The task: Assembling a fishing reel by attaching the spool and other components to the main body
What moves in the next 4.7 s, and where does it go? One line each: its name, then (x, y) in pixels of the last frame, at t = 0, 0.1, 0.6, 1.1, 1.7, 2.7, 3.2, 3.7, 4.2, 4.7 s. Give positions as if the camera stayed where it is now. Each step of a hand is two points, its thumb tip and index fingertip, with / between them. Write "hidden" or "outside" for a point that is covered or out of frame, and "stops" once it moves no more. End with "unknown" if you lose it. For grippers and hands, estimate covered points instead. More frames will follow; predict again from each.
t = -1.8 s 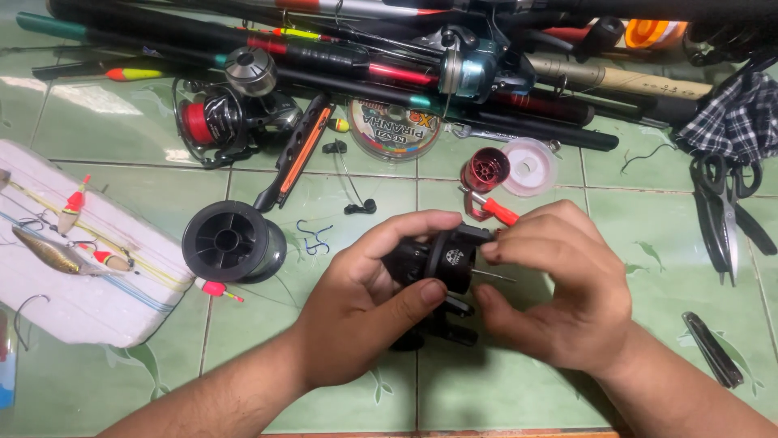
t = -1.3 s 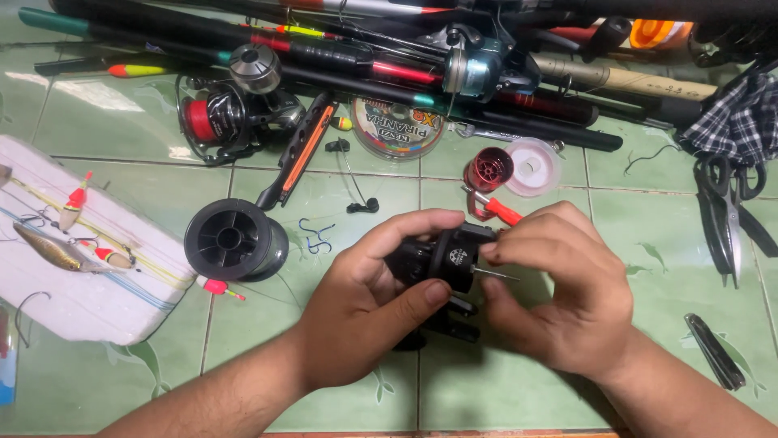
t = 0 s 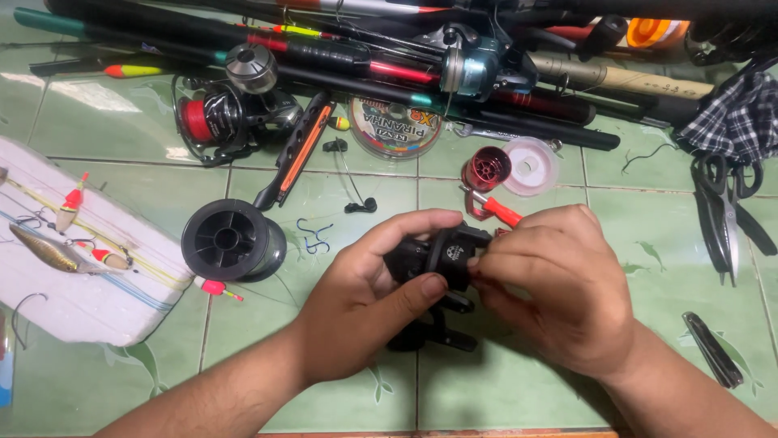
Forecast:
black fishing reel body: (435, 262) (438, 261) (437, 262) (437, 263) (391, 220) (354, 201) (404, 224) (407, 226) stops
small silver wrench: (498, 135) (498, 135) (498, 135) (498, 135) (498, 135) (498, 135) (498, 135) (498, 135) (506, 131) (517, 146)
white thread tape roll: (529, 165) (529, 165) (529, 165) (529, 165) (529, 165) (529, 165) (529, 165) (537, 163) (549, 181) (589, 204)
left hand: (439, 290)/(458, 222) (438, 286)/(459, 219) (441, 296)/(457, 219) (441, 291)/(460, 222) (364, 226)/(386, 164) (303, 176)/(346, 139) (373, 199)/(403, 175) (381, 204)/(408, 179) (384, 208)/(410, 181) (386, 208)/(413, 182)
right hand: (480, 293)/(477, 270) (476, 283)/(478, 259) (472, 278)/(483, 257) (472, 282)/(478, 264) (533, 231)/(528, 205) (436, 314)/(426, 278) (450, 296)/(437, 256) (568, 176)/(552, 154) (555, 160)/(539, 135) (556, 163)/(554, 153)

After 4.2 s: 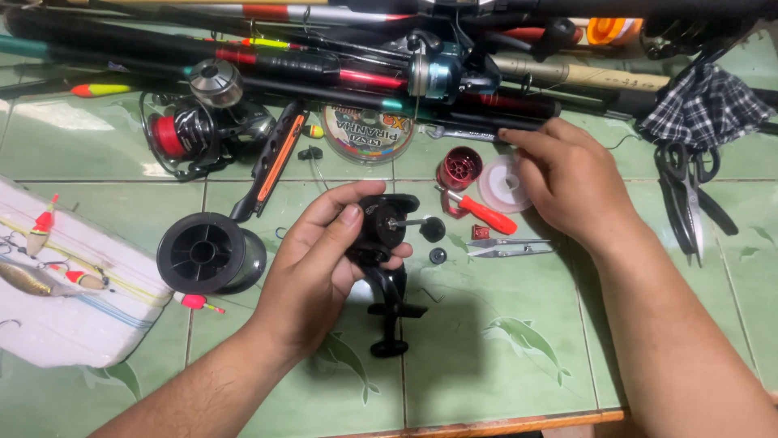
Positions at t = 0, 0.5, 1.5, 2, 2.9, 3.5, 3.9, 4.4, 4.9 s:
black fishing reel body: (379, 235) (381, 235) (380, 230) (372, 236) (390, 257) (389, 249) (375, 237) (387, 250) (391, 266)
small silver wrench: (472, 135) (484, 149) (559, 130) (441, 233) (456, 247) (475, 241) (443, 238) (447, 244) (464, 258)
white thread tape roll: (506, 184) (490, 214) stops
left hand: (353, 217)/(380, 189) (354, 217)/(383, 189) (352, 210)/(378, 184) (340, 217)/(369, 184) (370, 235)/(402, 211) (375, 243)/(396, 197) (358, 237)/(375, 185) (375, 248)/(395, 197) (385, 260)/(412, 228)
right hand: (524, 161)/(508, 138) (527, 164)/(525, 154) (579, 150)/(575, 134) (462, 245)/(454, 246) (468, 256)/(462, 249) (499, 247)/(500, 231) (456, 250)/(449, 243) (455, 254)/(453, 249) (475, 261)/(482, 242)

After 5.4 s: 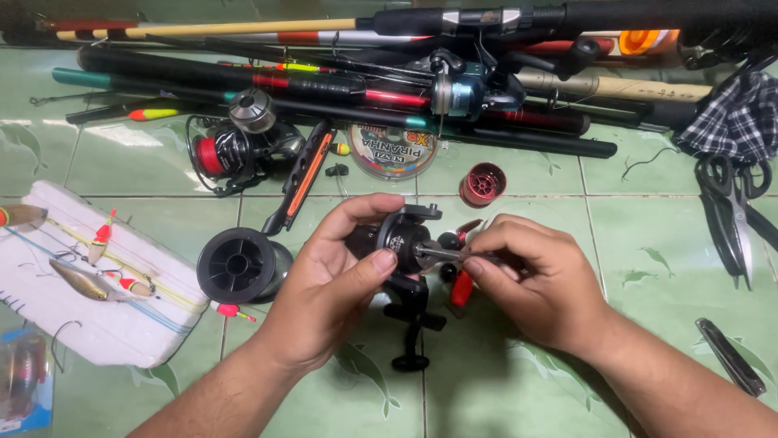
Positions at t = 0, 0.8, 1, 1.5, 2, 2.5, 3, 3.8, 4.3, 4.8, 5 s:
black fishing reel body: (396, 253) (408, 282) (408, 280) (397, 252) (402, 259) (403, 265) (398, 252) (412, 279) (406, 266) (407, 261) (407, 279)
small silver wrench: (462, 254) (473, 277) (476, 275) (462, 260) (461, 269) (479, 262) (464, 261) (476, 278) (476, 261) (465, 272) (473, 281)
left hand: (391, 264)/(401, 200) (398, 274)/(422, 243) (403, 276)/(426, 243) (394, 269)/(402, 206) (395, 271)/(408, 214) (385, 261)/(406, 216) (397, 270)/(399, 208) (403, 272)/(431, 235) (393, 275)/(405, 190) (397, 281)/(402, 190) (400, 277)/(424, 220)
right hand: (472, 266)/(470, 264) (475, 285)/(471, 268) (482, 283)/(483, 265) (467, 269)/(463, 274) (465, 275)/(450, 278) (483, 271)/(481, 265) (463, 271)/(456, 287) (477, 284)/(483, 267) (479, 274)/(477, 274) (464, 277)/(458, 284) (468, 296)/(466, 285)

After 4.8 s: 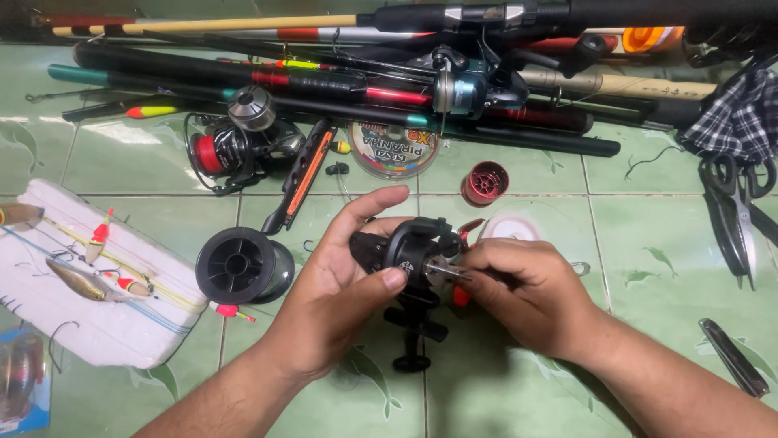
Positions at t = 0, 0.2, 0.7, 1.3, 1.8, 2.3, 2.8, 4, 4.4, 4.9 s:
black fishing reel body: (410, 263) (410, 280) (409, 276) (410, 264) (417, 296) (412, 265) (417, 294) (411, 280) (413, 278) (410, 267)
small silver wrench: (468, 274) (477, 283) (505, 270) (470, 272) (484, 290) (470, 272) (484, 287) (476, 278) (497, 279) (472, 280)
left hand: (400, 283)/(406, 191) (403, 279)/(427, 221) (399, 275)/(422, 220) (393, 281)/(406, 213) (414, 293)/(440, 245) (399, 278)/(411, 217) (416, 293)/(435, 239) (406, 280)/(426, 231) (401, 279)/(418, 228) (399, 279)/(408, 221)
right hand: (467, 278)/(461, 286) (472, 298)/(469, 287) (497, 282)/(503, 265) (470, 279)/(461, 291) (482, 302)/(491, 267) (471, 280)/(465, 287) (480, 297)/(488, 265) (475, 291)/(481, 275) (487, 293)/(497, 274) (467, 286)/(461, 296)

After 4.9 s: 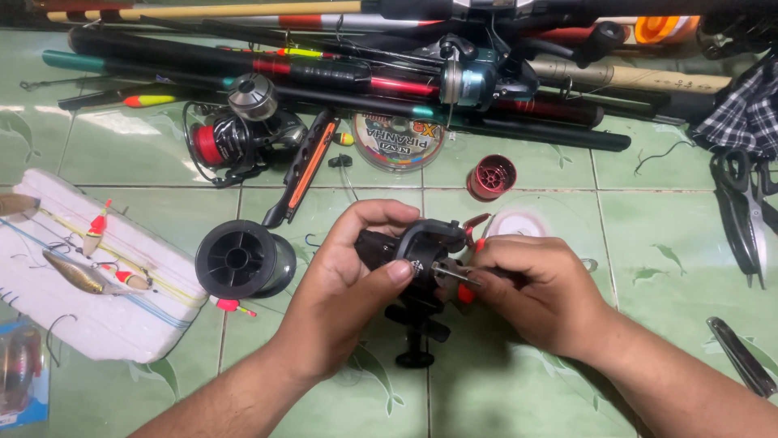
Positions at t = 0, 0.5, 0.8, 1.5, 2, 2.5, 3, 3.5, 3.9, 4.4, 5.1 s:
black fishing reel body: (416, 262) (421, 291) (415, 268) (415, 265) (414, 272) (418, 257) (422, 297) (419, 281) (417, 262) (415, 257) (418, 271)
small silver wrench: (478, 275) (489, 290) (494, 269) (468, 282) (485, 279) (467, 278) (476, 300) (491, 284) (479, 272) (455, 277) (456, 285)
left hand: (404, 274)/(414, 214) (417, 288)/(440, 238) (403, 271)/(420, 215) (405, 274)/(418, 219) (406, 272)/(423, 223) (416, 284)/(411, 221) (420, 280)/(432, 265) (410, 269)/(429, 244) (410, 275)/(411, 221) (417, 285)/(405, 199) (410, 271)/(418, 225)
right hand: (472, 282)/(466, 292) (486, 300)/(497, 266) (491, 285)/(484, 277) (472, 290)/(474, 300) (481, 293)/(480, 282) (471, 291)/(474, 311) (478, 314)/(518, 311) (484, 298)/(504, 300) (478, 286)/(477, 304) (466, 295)/(457, 317) (467, 300)/(479, 322)

